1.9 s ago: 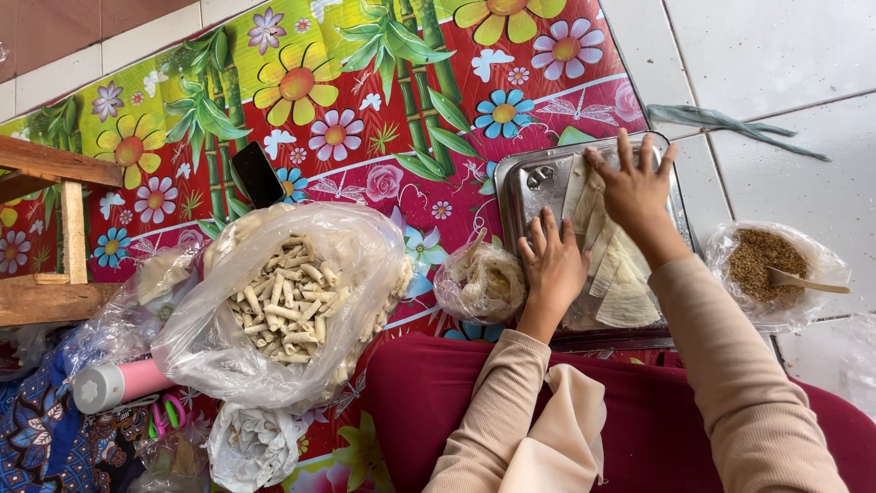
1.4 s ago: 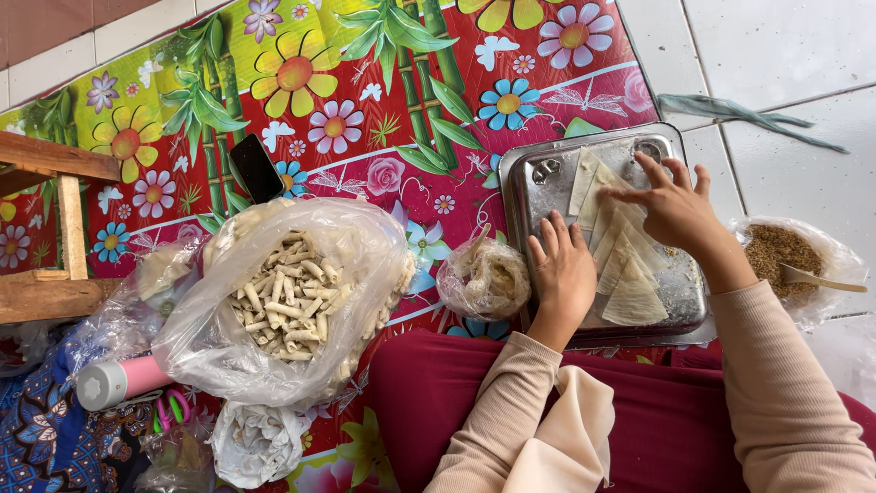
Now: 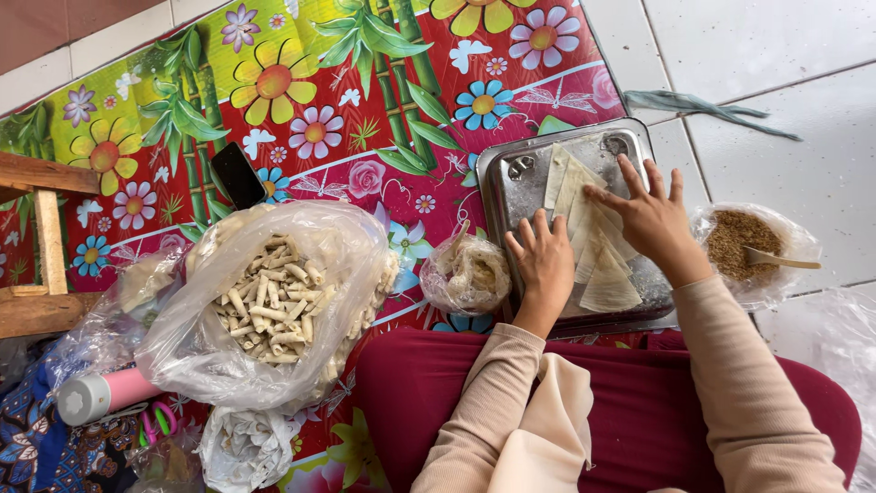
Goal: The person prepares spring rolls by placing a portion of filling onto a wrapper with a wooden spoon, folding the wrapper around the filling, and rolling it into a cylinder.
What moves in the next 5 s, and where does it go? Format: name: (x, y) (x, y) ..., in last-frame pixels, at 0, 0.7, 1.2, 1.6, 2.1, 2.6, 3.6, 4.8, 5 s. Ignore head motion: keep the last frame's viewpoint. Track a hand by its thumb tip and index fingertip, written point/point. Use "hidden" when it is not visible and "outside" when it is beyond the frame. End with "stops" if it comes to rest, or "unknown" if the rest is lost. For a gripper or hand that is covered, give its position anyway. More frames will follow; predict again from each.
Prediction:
wooden spoon: (780, 260) (780, 260) (780, 260) (780, 260) (780, 260) (792, 251) (817, 233) (657, 291) (660, 287)
triangular spring roll wrapper: (609, 288) (609, 288) (609, 288) (609, 288) (609, 288) (609, 288) (609, 288) (627, 286) (628, 287)
left hand: (561, 243)/(558, 220) (564, 240)/(559, 218) (576, 245)/(577, 233) (590, 286)/(584, 275) (592, 279)/(587, 267) stops
right hand: (636, 208)/(587, 186) (640, 231)/(598, 197) (653, 236)/(611, 198) (641, 295)/(604, 253) (636, 288)/(616, 252) (789, 233)/(809, 216) (869, 218)/(858, 216) (673, 266)/(673, 259) (680, 263)/(679, 256)

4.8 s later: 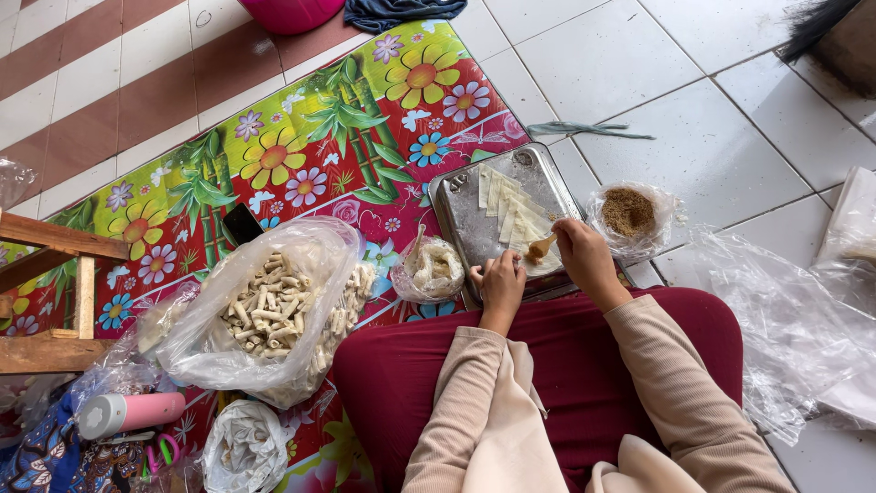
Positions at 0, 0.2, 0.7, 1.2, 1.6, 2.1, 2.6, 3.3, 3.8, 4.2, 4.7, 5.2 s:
wooden spoon: (546, 244) (549, 242) (640, 208) (647, 212) stops
triangular spring roll wrapper: (539, 263) (539, 263) (544, 259) (547, 258) (544, 259) (542, 258) (537, 253) (530, 247) stops
left hand: (522, 267)/(517, 258) (521, 268)/(515, 257) (531, 260)/(530, 249) (533, 266)/(536, 253) (529, 270)/(535, 254) (529, 270)/(534, 254) (530, 267)/(532, 254) (527, 251)/(526, 248) (527, 249)/(527, 244) (531, 254)/(529, 252) stops
right hand: (557, 230)/(557, 227) (562, 229)/(562, 225) (674, 203)/(668, 200) (565, 247)/(577, 240) (551, 267)/(564, 254) (550, 259)/(557, 253) (543, 256)/(540, 236) (538, 252)/(535, 239) (538, 253)/(541, 254) stops

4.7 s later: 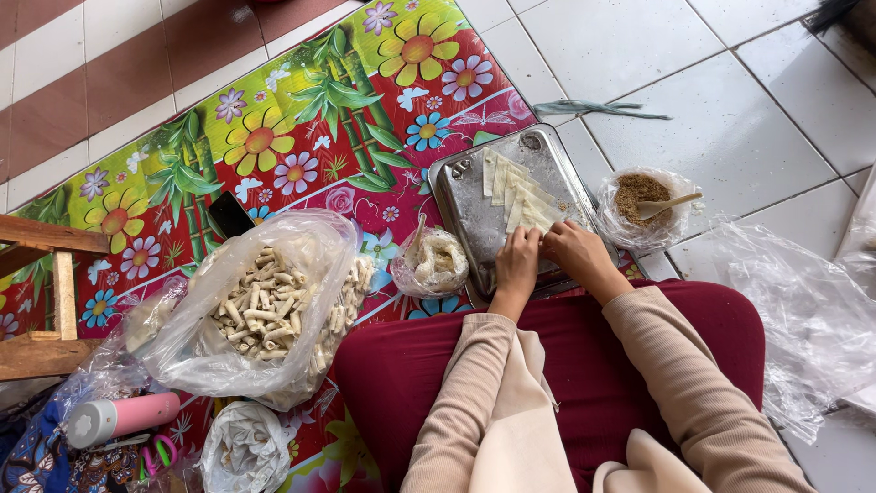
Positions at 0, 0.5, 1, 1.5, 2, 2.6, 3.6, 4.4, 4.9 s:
triangular spring roll wrapper: (542, 236) (541, 235) (541, 235) (543, 231) (540, 228) (536, 225) (508, 229) hidden hidden
left hand: (537, 243)/(535, 235) (533, 244)/(535, 240) (534, 242)/(538, 236) (534, 241)/(536, 234) (537, 236)/(534, 233) (535, 235)/(532, 231) (514, 219)/(509, 222) (462, 231)/(454, 221) (542, 258)/(531, 242)
right hand: (546, 251)/(550, 244) (548, 248)/(549, 242) (547, 242)/(551, 239) (546, 241)/(551, 235) (549, 237)/(549, 232) (551, 231)/(544, 222) (576, 243)/(562, 228) (688, 202)/(691, 203) (687, 204)/(675, 209)

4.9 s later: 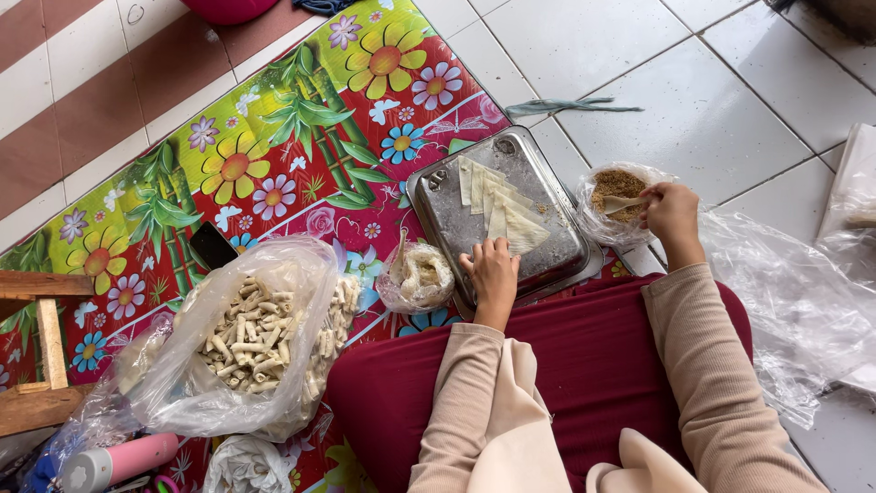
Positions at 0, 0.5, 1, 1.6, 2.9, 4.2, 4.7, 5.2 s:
wooden spoon: (630, 203) (566, 213) (544, 222) hidden (647, 203) stops
triangular spring roll wrapper: (524, 236) (524, 236) (519, 238) (525, 237) (514, 232) (513, 228) stops
left hand: (518, 259)/(506, 244) (515, 257)/(507, 241) (513, 250)/(507, 232) (523, 252)/(524, 242) (522, 245)/(519, 239) (517, 239)/(515, 236) stops
right hand: (654, 191)/(643, 197) (599, 203)/(590, 204) (565, 214)/(560, 211) (629, 197)/(639, 188) (532, 252)/(527, 235) (523, 244)/(528, 238) stops

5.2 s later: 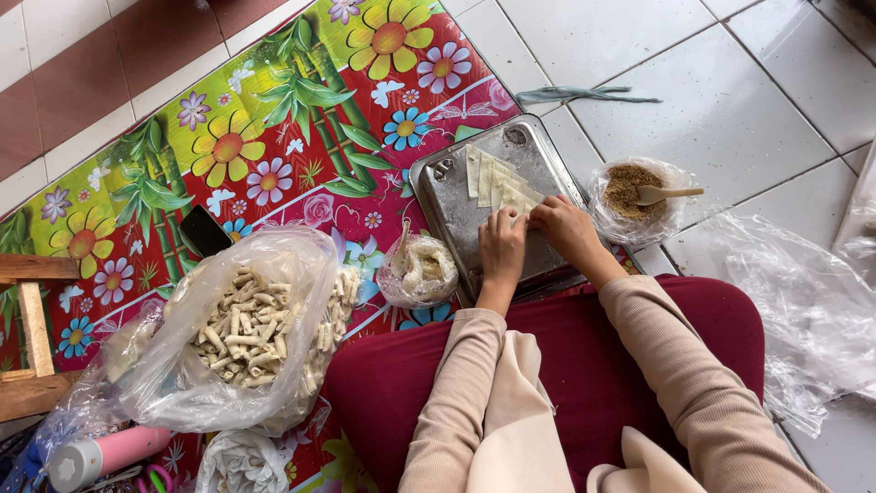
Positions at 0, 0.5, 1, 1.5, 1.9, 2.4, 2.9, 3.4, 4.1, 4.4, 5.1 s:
wooden spoon: (668, 193) (668, 193) (668, 193) (668, 193) (668, 193) (668, 193) (668, 193) (668, 193) (660, 201) (666, 195) (548, 214)
triangular spring roll wrapper: (527, 216) (525, 213) (517, 207) (519, 201) (517, 202) (505, 206) (503, 212) (497, 216) hidden hidden hidden
left hand: (524, 224)/(522, 216) (526, 217)/(519, 214) (522, 213)/(521, 205) (523, 211)/(524, 200) (526, 205)/(519, 198) (511, 200)/(511, 195) (508, 207)/(512, 207) (492, 206)/(500, 209) (383, 217)/(378, 211) (515, 240)/(499, 224) (506, 232)/(498, 227)
right hand: (532, 224)/(535, 218) (532, 220)/(534, 215) (534, 213)/(533, 208) (532, 207)/(533, 202) (557, 191)/(548, 181) (560, 223)/(518, 202) (550, 236)/(515, 195) (556, 237)/(512, 211) (674, 194)/(673, 196) (693, 186)/(684, 190) (568, 206)/(563, 204)

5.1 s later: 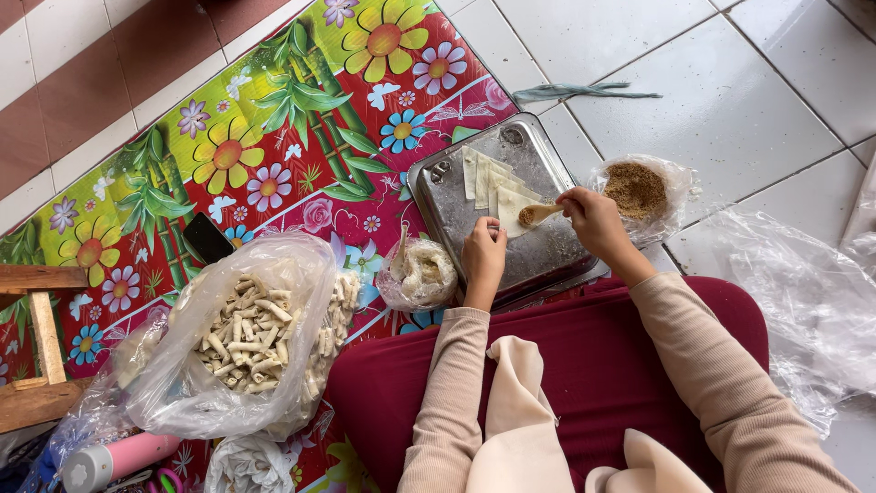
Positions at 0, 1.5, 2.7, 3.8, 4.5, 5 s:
wooden spoon: (545, 211) (601, 184) (663, 190) stops
left hand: (504, 230)/(496, 225) (512, 224)/(510, 219) (518, 227)/(510, 219) (517, 228)/(509, 223) (511, 221)/(506, 213) (504, 214)/(505, 209)
right hand: (565, 202)/(560, 201) (632, 181)/(626, 183) (545, 216)/(542, 202) (528, 218)/(531, 213) (519, 227)/(521, 215) (516, 216)/(519, 209)

